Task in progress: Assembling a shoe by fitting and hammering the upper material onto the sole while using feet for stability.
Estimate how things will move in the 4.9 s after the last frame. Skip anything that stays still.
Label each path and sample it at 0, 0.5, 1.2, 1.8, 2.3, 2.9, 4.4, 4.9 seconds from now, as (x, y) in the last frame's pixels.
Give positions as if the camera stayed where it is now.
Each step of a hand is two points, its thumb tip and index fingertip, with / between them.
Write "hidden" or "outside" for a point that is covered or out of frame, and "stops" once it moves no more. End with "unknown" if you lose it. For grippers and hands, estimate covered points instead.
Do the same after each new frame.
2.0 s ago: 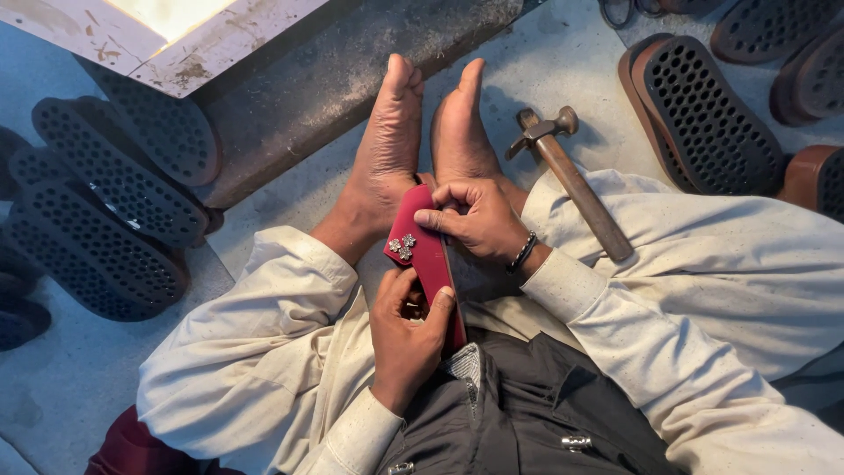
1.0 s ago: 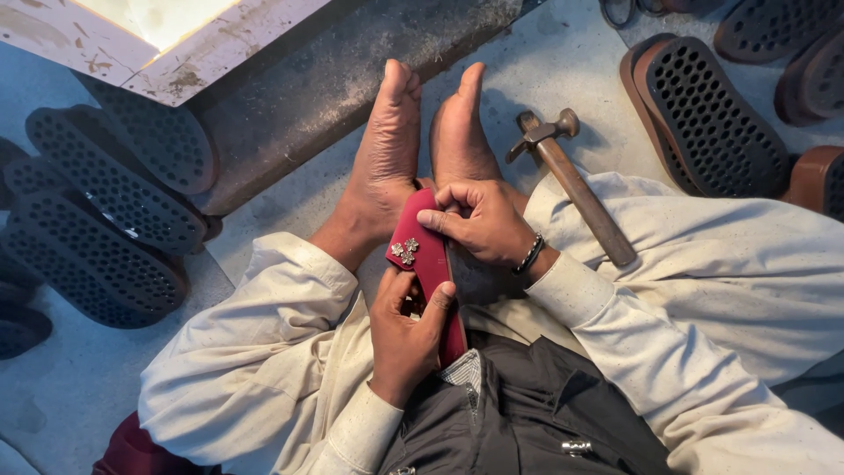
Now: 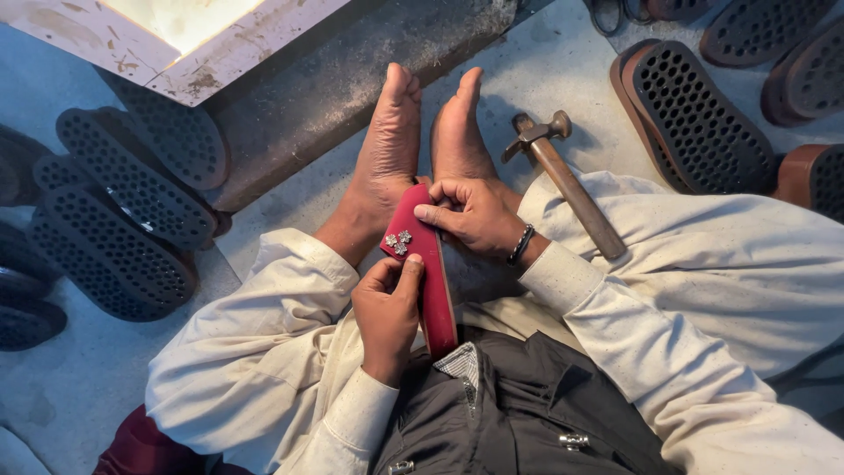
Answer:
red slide sandal with silver ornament: (426, 260) (414, 256) (425, 255) (423, 249) (422, 241) (419, 236) (416, 274) (431, 288)
left hand: (417, 255)/(420, 268) (408, 256)/(411, 266) (438, 268)/(432, 274) (410, 200)/(405, 203) (413, 190)/(409, 200) (406, 189)/(410, 201) (425, 350)/(389, 286) (446, 354)/(416, 299)
right hand: (418, 207)/(424, 207) (409, 210)/(418, 212) (422, 238)/(433, 164) (421, 239)/(422, 174) (422, 233)/(422, 177) (420, 208)/(420, 179) (445, 292)/(469, 264) (448, 302)/(453, 307)

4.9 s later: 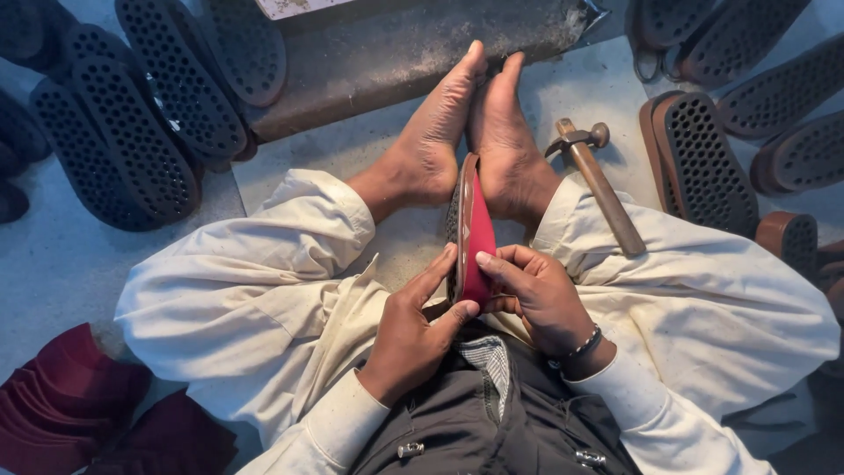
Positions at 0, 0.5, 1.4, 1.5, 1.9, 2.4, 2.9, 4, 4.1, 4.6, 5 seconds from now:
red slide sandal with silver ornament: (471, 243) (472, 239) (471, 233) (471, 231) (470, 228) (471, 232) (471, 225) (470, 207) (470, 206) (475, 211) (487, 194)
left hand: (474, 306)/(456, 248) (470, 309)/(457, 253) (465, 281)/(453, 261) (463, 278)/(452, 261) (460, 271)/(451, 258) (459, 237)/(449, 200) (456, 229)/(454, 190) (465, 188)/(462, 155) (465, 181)/(461, 155) (471, 163)/(465, 153) (479, 150)/(475, 145)
right hand: (481, 262)/(483, 269) (486, 257)/(487, 263) (478, 244)/(486, 256) (478, 243)/(487, 254) (477, 238)/(487, 253) (474, 236)/(486, 254) (496, 168)/(496, 150) (479, 156)/(476, 147) (478, 155)/(476, 147) (482, 161)/(497, 148) (493, 157)/(517, 140)

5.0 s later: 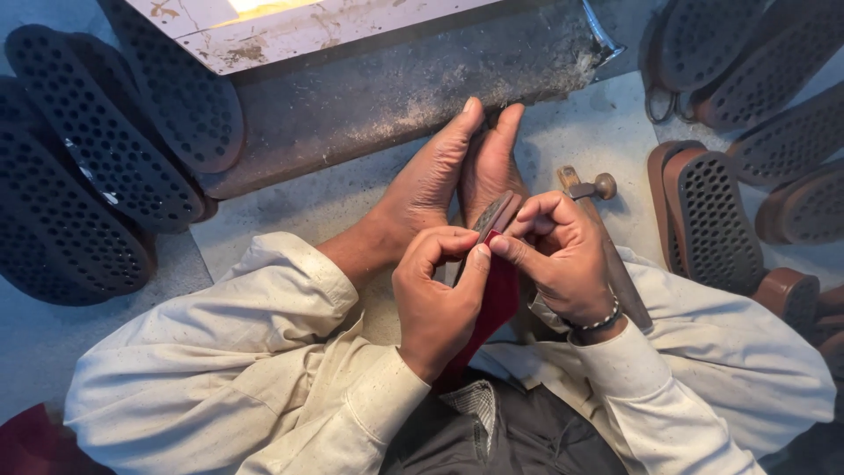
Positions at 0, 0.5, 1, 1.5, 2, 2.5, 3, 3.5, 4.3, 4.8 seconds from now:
red slide sandal with silver ornament: (488, 290) (496, 312) (500, 358) (427, 307) (442, 367) (435, 357) (385, 322) (413, 252) outside (420, 395)
wooden-handled cobbler's hammer: (600, 237) (600, 237) (600, 237) (593, 247) (498, 330) outside (418, 445) (549, 366) (473, 473) outside
left hand: (481, 247)/(476, 241) (495, 306)/(484, 309) (519, 389)/(482, 361) (426, 323)/(430, 295) (436, 389)/(445, 340) (430, 375)/(439, 305) (417, 351)/(429, 298) (372, 343)/(296, 258) (457, 405)/(460, 390) (376, 262)/(376, 234)
right hand: (494, 240)/(520, 219) (512, 294)/(547, 279) (512, 335)/(532, 325) (568, 253)/(599, 223) (472, 404)/(508, 286) outside/(452, 428) (415, 463)/(411, 399) (530, 397)/(543, 330) outside/(460, 393) outside/(432, 399)

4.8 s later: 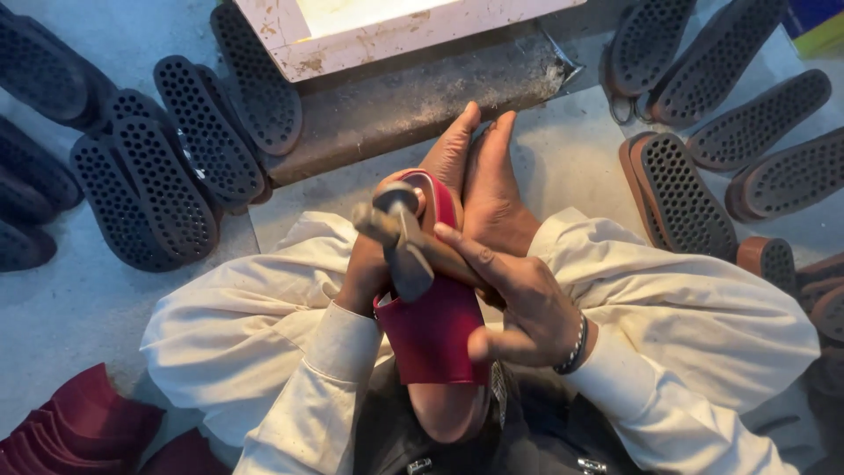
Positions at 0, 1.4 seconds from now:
red slide sandal with silver ornament: (435, 310) (454, 300)
wooden-handled cobbler's hammer: (442, 259) (526, 231)
left hand: (400, 187)/(400, 173) (438, 201)/(433, 180)
right hand: (470, 337)/(442, 231) (522, 231)/(507, 243)

